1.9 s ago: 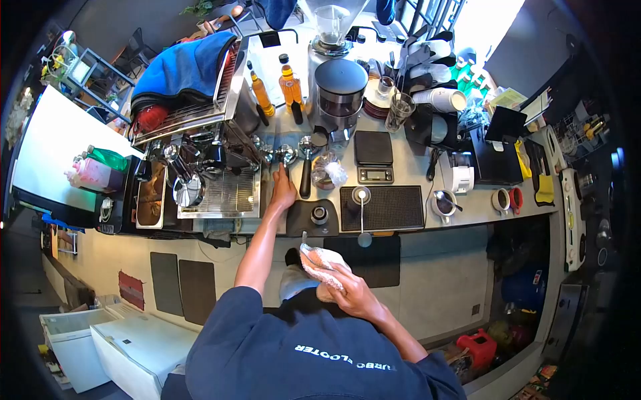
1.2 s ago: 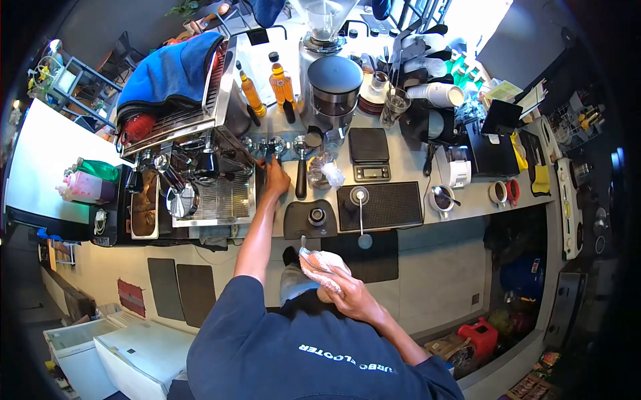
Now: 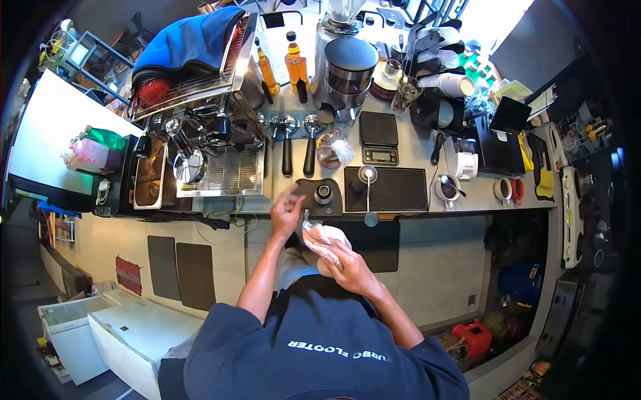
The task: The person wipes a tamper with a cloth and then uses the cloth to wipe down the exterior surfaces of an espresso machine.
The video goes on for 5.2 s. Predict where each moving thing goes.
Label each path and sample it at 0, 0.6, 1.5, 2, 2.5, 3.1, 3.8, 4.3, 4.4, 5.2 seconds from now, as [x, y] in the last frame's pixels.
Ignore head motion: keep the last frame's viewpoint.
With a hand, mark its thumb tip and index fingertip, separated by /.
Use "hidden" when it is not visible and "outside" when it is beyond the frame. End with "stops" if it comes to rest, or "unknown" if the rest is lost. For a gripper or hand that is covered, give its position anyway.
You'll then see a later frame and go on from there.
black-handled metal tamper: [324, 193] [324, 194] [284, 198] [285, 202] [291, 218] [298, 209] [269, 205] [234, 217] [241, 224] [225, 202]
pink textured cloth: [327, 243] [339, 250] [310, 226] [306, 228] [323, 225] [324, 222] [301, 222] [265, 195] [265, 223] [261, 234]
left hand: [298, 201]/[292, 187] [328, 200]/[323, 181] [275, 198]/[285, 172] [270, 201]/[288, 172] [258, 203]/[280, 173] [270, 192]/[279, 169] [272, 204]/[268, 198] [246, 211]/[243, 205] [238, 214]/[237, 207] [202, 196]/[206, 187]
right hand: [328, 262]/[320, 247] [333, 269]/[325, 254] [311, 239]/[303, 219] [308, 245]/[301, 227] [340, 209]/[317, 200] [340, 199]/[311, 194] [329, 199]/[302, 190] [285, 213]/[275, 194] [269, 222]/[259, 207] [288, 211]/[258, 204]

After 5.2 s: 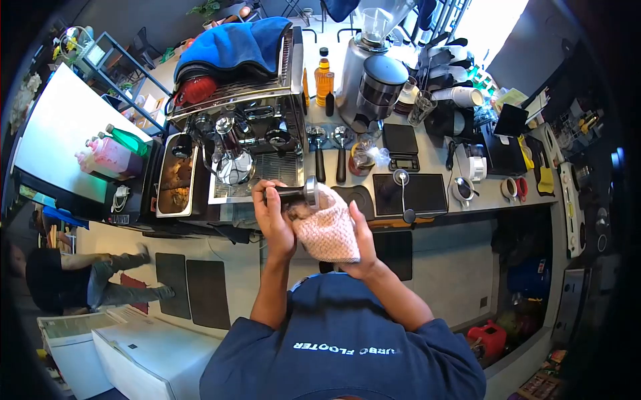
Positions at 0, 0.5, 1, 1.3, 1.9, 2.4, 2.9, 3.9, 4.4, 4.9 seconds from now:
black-handled metal tamper: [297, 194] [287, 227] [308, 228] [327, 216] [335, 212] [339, 214] [327, 219] [305, 203] [328, 194] [325, 196]
pink textured cloth: [327, 227] [302, 196] [317, 211] [336, 199] [351, 197] [364, 219] [349, 167] [345, 166] [343, 183] [320, 189]
left hand: [271, 189]/[272, 181] [313, 226]/[283, 189] [327, 236]/[309, 191] [330, 230]/[311, 186] [331, 233]/[327, 197] [338, 236]/[324, 202] [335, 232]/[316, 205] [322, 220]/[298, 189] [330, 229]/[306, 191] [322, 222]/[295, 203]
right hand: [355, 202]/[322, 199] [312, 234]/[307, 199] [317, 220]/[318, 195] [335, 207]/[337, 186] [353, 200]/[356, 182] [355, 196]/[356, 195] [338, 201]/[327, 184] [353, 182]/[357, 169] [318, 217]/[321, 187] [324, 210]/[329, 194]

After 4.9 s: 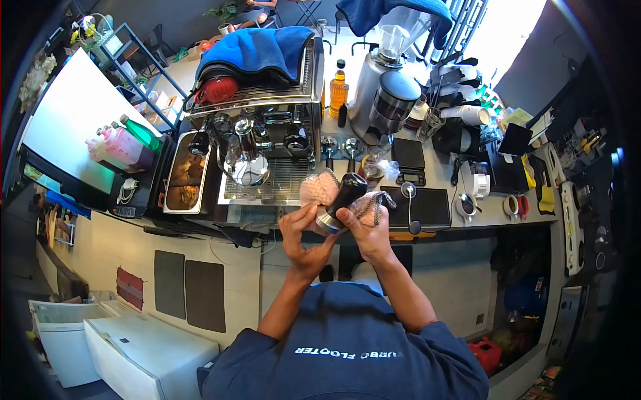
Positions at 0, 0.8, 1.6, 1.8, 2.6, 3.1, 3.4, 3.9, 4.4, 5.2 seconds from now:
black-handled metal tamper: [340, 202] [329, 229] [341, 241] [336, 226] [301, 204] [309, 216] [329, 237] [341, 233] [334, 215] [349, 251]
pink textured cloth: [335, 195] [352, 243] [342, 270] [336, 278] [338, 217] [389, 223] [356, 238] [333, 286] [368, 226] [358, 265]
left hand: [335, 227]/[312, 206] [346, 241]/[334, 211] [347, 241]/[342, 216] [336, 227]/[330, 203] [319, 202]/[306, 185] [314, 211]/[306, 191] [335, 235]/[331, 209] [339, 230]/[331, 206] [344, 219]/[332, 199] [357, 254]/[357, 227]
right hand: [338, 215]/[343, 200] [334, 250]/[330, 228] [363, 232]/[338, 224] [350, 224]/[324, 228] [319, 253]/[317, 238] [420, 247]/[406, 223] [376, 231]/[351, 219] [355, 229]/[331, 227] [402, 233]/[377, 224] [369, 235]/[349, 226]

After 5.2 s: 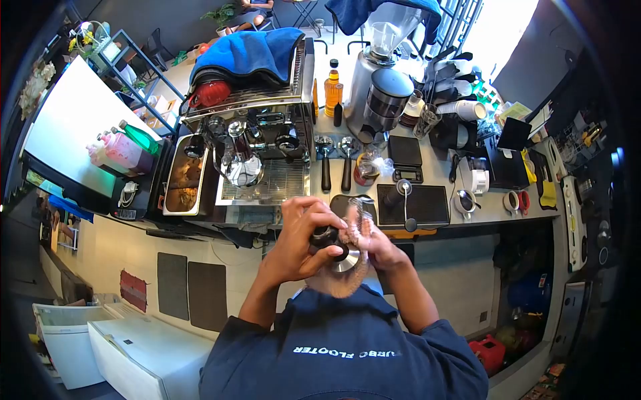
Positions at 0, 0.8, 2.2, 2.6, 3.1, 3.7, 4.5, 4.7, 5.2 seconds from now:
black-handled metal tamper: [335, 248] [309, 213] [319, 229] [325, 245] [323, 219] [311, 228] [307, 219] [321, 215] [323, 237]
pink textured cloth: [349, 262] [336, 213] [350, 221] [350, 243] [334, 254] [351, 232] [338, 234] [337, 243] [352, 225]
left hand: [344, 251]/[343, 224] [330, 210]/[315, 192] [303, 210]/[296, 203] [324, 227]/[316, 219] [320, 212]/[314, 206] [328, 224]/[318, 216] [323, 214]/[314, 207] [315, 209]/[302, 205] [320, 222]/[307, 213]
right hand: [358, 232]/[339, 223] [320, 257]/[319, 226] [347, 258]/[336, 240] [367, 245]/[350, 241] [325, 296]/[321, 286] [368, 226]/[344, 222] [336, 262]/[329, 248] [319, 270]/[314, 252] [373, 218]/[355, 210]

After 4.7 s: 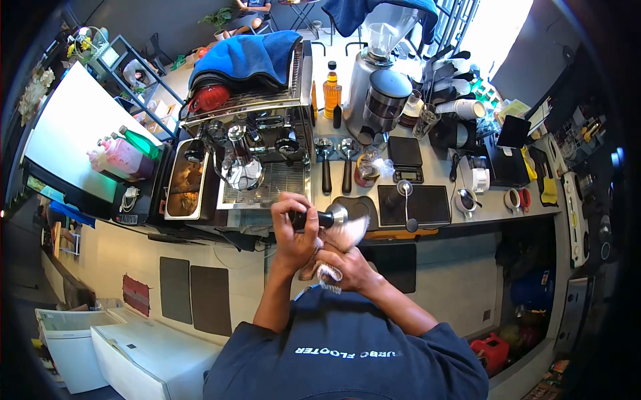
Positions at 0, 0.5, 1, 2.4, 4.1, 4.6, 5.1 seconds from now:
black-handled metal tamper: [322, 218] [325, 240] [309, 223] [367, 209] [361, 208] stops
pink textured cloth: [339, 245] [353, 227] [335, 237] [384, 275] hidden hidden [447, 217]
left hand: [316, 212]/[302, 208] [321, 225]/[308, 216] [322, 219]/[310, 210] [375, 206]/[376, 197] unknown
right hand: [321, 272]/[316, 255] [374, 220]/[355, 212] [328, 267]/[320, 251] [386, 282]/[386, 279] unknown

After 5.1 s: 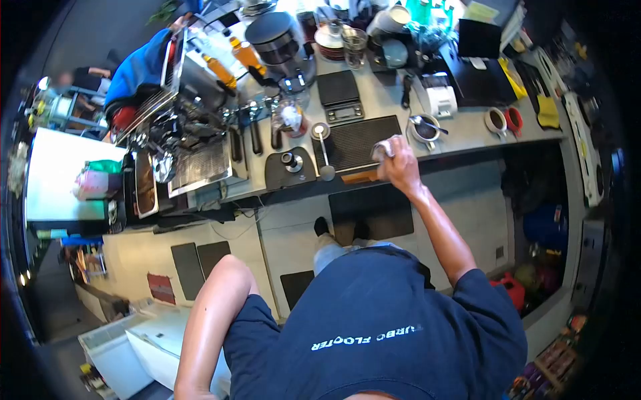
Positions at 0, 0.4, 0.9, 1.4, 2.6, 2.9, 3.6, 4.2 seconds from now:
pink textured cloth: [384, 154] [368, 205] [353, 227] [399, 143] [365, 187] [372, 153] [379, 136] [374, 149]
right hand: [386, 155]/[386, 146] [371, 196]/[368, 190] [363, 223]/[358, 217] [398, 128]/[398, 124] [370, 193]/[368, 179] [382, 165]/[382, 152] [387, 154]/[387, 141] [386, 163]/[386, 151]

